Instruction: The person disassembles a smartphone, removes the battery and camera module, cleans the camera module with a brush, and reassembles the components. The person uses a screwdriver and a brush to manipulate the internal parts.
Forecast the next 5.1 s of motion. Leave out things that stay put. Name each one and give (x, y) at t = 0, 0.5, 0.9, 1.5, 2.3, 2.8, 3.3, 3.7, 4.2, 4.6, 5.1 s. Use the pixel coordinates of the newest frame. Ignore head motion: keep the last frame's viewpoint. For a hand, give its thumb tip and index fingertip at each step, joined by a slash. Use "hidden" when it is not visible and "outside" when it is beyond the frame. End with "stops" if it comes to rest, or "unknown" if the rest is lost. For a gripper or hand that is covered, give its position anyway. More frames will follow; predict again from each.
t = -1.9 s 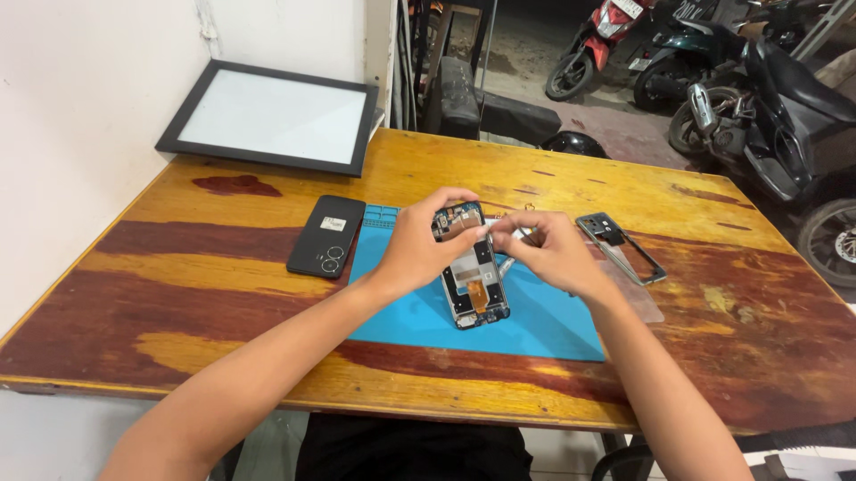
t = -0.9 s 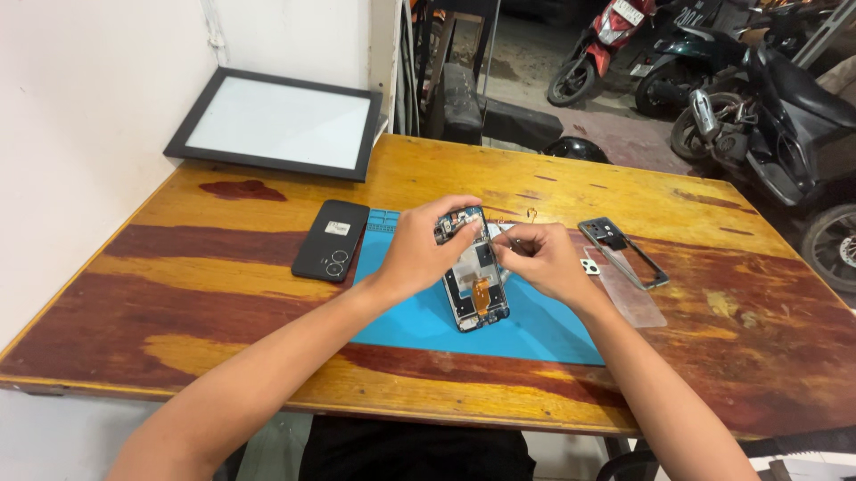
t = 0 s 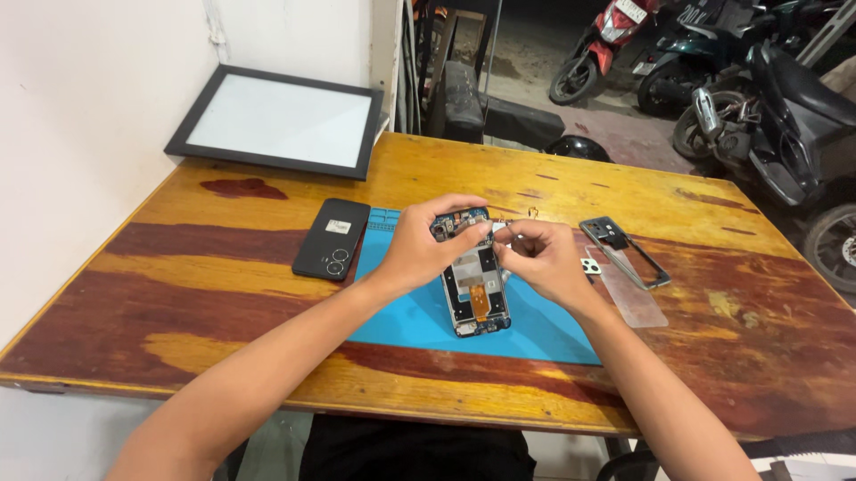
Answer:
left hand: (486, 230)/(484, 206) (485, 232)/(483, 210) (482, 225)/(483, 207) (482, 224)/(491, 213) (486, 231)/(487, 194) (487, 234)/(489, 207) (490, 239)/(495, 210) (491, 240)/(496, 210) (492, 242)/(500, 212) (492, 241)/(501, 220) (492, 240)/(498, 223)
right hand: (497, 248)/(494, 244) (499, 243)/(493, 244) (498, 244)/(492, 242) (500, 242)/(493, 242) (501, 242)/(494, 243) (502, 242)/(501, 248) (507, 234)/(502, 242) (509, 231)/(514, 254) stops

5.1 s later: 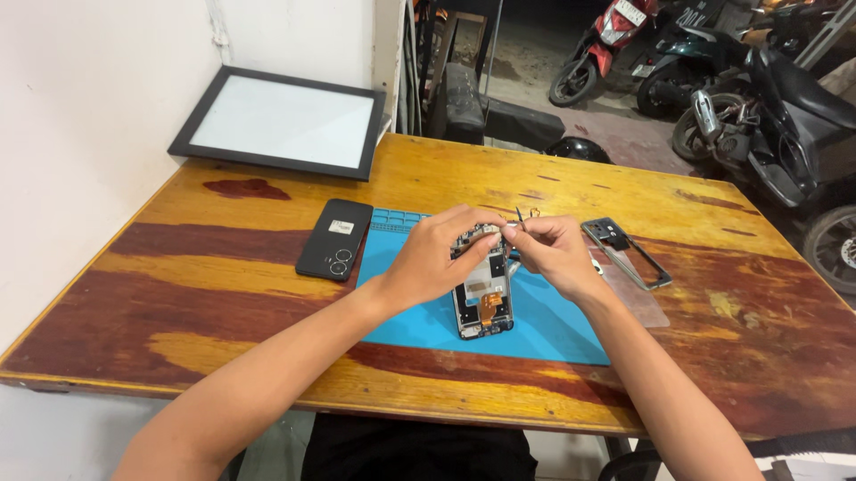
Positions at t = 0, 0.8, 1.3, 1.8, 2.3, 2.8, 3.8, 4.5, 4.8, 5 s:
left hand: (496, 241)/(501, 224) (492, 239)/(503, 223) (495, 237)/(503, 218) (493, 239)/(500, 223) (494, 234)/(495, 197) (493, 235)/(494, 216) (490, 231)/(495, 214) (492, 232)/(496, 211) (493, 235)/(505, 224) (492, 236)/(502, 227)
right hand: (509, 231)/(517, 255) (508, 234)/(510, 253) (508, 232)/(515, 254) (508, 233)/(511, 252) (508, 232)/(507, 250) (507, 235)/(503, 245) stops

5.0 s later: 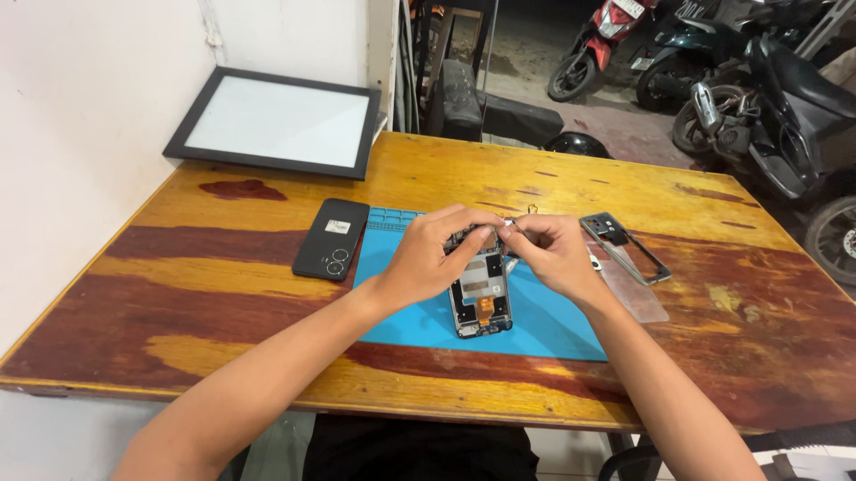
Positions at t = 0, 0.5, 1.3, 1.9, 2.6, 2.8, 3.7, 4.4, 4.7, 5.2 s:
left hand: (489, 234)/(498, 225) (488, 232)/(500, 220) (492, 234)/(497, 218) (492, 234)/(493, 219) (491, 235)/(495, 217) (492, 236)/(494, 215) (492, 234)/(494, 220) (491, 232)/(493, 213) (491, 233)/(497, 220) (490, 231)/(492, 198)

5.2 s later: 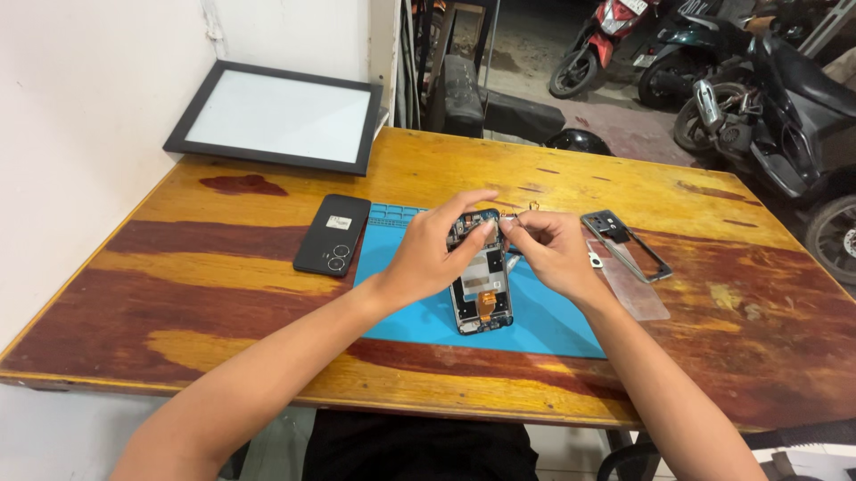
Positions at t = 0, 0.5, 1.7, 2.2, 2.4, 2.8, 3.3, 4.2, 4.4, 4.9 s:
left hand: (491, 229)/(492, 195) (491, 226)/(492, 208) (491, 229)/(500, 209) (490, 231)/(497, 217) (490, 231)/(498, 217) (488, 230)/(497, 217) (489, 226)/(490, 194) (494, 229)/(494, 211) stops

